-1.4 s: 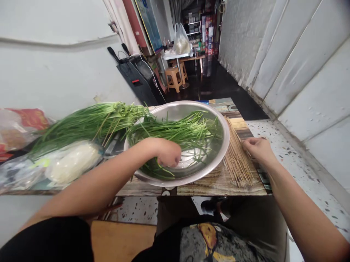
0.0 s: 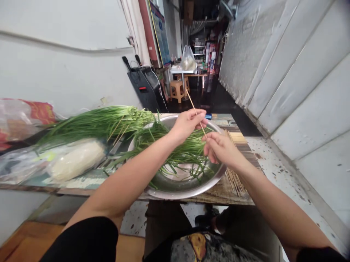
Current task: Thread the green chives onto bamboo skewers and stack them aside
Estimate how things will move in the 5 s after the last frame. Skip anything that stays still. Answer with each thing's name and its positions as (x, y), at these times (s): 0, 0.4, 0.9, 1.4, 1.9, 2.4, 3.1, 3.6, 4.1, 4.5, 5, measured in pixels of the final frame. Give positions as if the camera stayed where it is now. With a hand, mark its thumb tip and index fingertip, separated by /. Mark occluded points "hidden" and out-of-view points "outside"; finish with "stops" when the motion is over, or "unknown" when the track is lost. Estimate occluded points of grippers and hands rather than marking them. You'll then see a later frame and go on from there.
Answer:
bamboo skewer: (199, 120) (198, 124) (209, 137) (219, 148) (218, 156) (220, 156) (220, 155) (220, 155) (221, 154) (222, 156) (227, 149)
small bunch of green chives: (183, 151) (183, 151) (183, 151) (189, 147) (190, 137) (188, 133) (185, 134) (185, 132) (186, 133) (180, 140) (184, 140)
left hand: (205, 113)/(207, 113) (202, 120)/(203, 115) (198, 137)/(201, 138) (198, 136)/(199, 138) (196, 126)/(197, 126) (197, 126)/(198, 125) (197, 125)/(198, 124) (197, 126)/(198, 124) (204, 132)/(206, 131) (194, 136)/(196, 138) (198, 131)/(200, 132)

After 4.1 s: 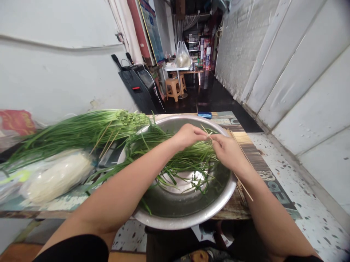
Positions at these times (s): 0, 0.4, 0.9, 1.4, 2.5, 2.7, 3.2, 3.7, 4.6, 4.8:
bamboo skewer: (227, 162) (227, 163) (233, 154) (233, 158) (235, 159) stops
small bunch of green chives: (185, 151) (177, 159) (183, 154) (190, 151) (188, 152) (188, 152) (188, 158) (189, 156) stops
left hand: (205, 136)/(207, 135) (194, 140)/(196, 141) (198, 133)/(200, 134) (199, 132)/(201, 130) (200, 132)/(203, 131) (202, 134)/(204, 131) (197, 143)/(199, 143) (199, 133)/(202, 135) (201, 132)/(201, 134) (203, 133)/(204, 135)
right hand: (214, 140)/(207, 139) (215, 143)/(213, 147) (216, 141)/(215, 146) (218, 142)/(216, 147) (218, 143)/(216, 148) (219, 142)/(217, 148) stops

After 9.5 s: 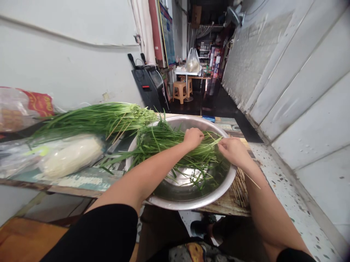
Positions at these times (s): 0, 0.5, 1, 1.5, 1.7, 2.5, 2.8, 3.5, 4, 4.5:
bamboo skewer: (234, 159) (232, 159) (232, 160) (233, 160) (233, 160) (232, 159) (232, 157) (243, 145) (239, 171) (238, 173)
small bunch of green chives: (192, 154) (191, 150) (191, 150) (192, 150) (191, 150) (191, 150) (192, 148) (193, 141) (184, 162) (185, 164)
left hand: (202, 137)/(204, 138) (202, 132)/(206, 131) (201, 132)/(207, 132) (202, 133)/(206, 131) (202, 133)/(207, 132) (202, 133)/(207, 133) (203, 137)/(207, 138) (212, 130)/(212, 143) (193, 155)/(196, 148) (182, 164)/(197, 140)
right hand: (221, 145)/(219, 150) (221, 144)/(219, 150) (221, 144)/(220, 150) (222, 144)/(221, 151) (222, 144)/(221, 151) (222, 143)/(220, 148) (222, 142)/(220, 145) (234, 132)/(231, 132) (219, 155)/(217, 160) (218, 154)/(217, 160)

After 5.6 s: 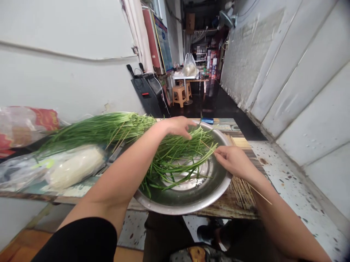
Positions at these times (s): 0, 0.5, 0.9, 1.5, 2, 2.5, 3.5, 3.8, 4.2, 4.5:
bamboo skewer: (236, 171) (233, 162) (233, 160) (231, 167) stops
small bunch of green chives: (185, 164) (194, 153) (195, 152) (184, 156) (187, 160) stops
left hand: (190, 139)/(197, 125) (206, 132)/(208, 132) (209, 124)/(210, 123) (187, 89)/(186, 86) (200, 137)/(200, 136) (200, 137)/(201, 134) (201, 138)/(201, 134) (202, 138)/(201, 135) (203, 144)/(207, 142) (192, 142)/(195, 144)
right hand: (218, 153)/(216, 158) (223, 145)/(220, 146) (225, 145)/(222, 146) (219, 149)/(214, 150) (218, 150)/(214, 153) stops

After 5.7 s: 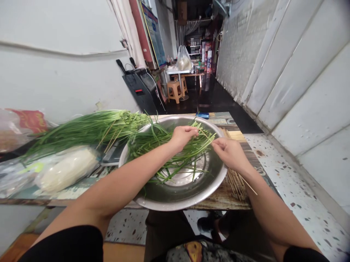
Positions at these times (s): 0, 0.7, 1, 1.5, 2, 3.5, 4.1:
left hand: (198, 131)/(199, 131) (197, 131)/(198, 130) (197, 130)/(198, 129) (199, 132)/(200, 130) (189, 130)/(193, 129) (200, 129)/(201, 128) (200, 129)/(201, 128)

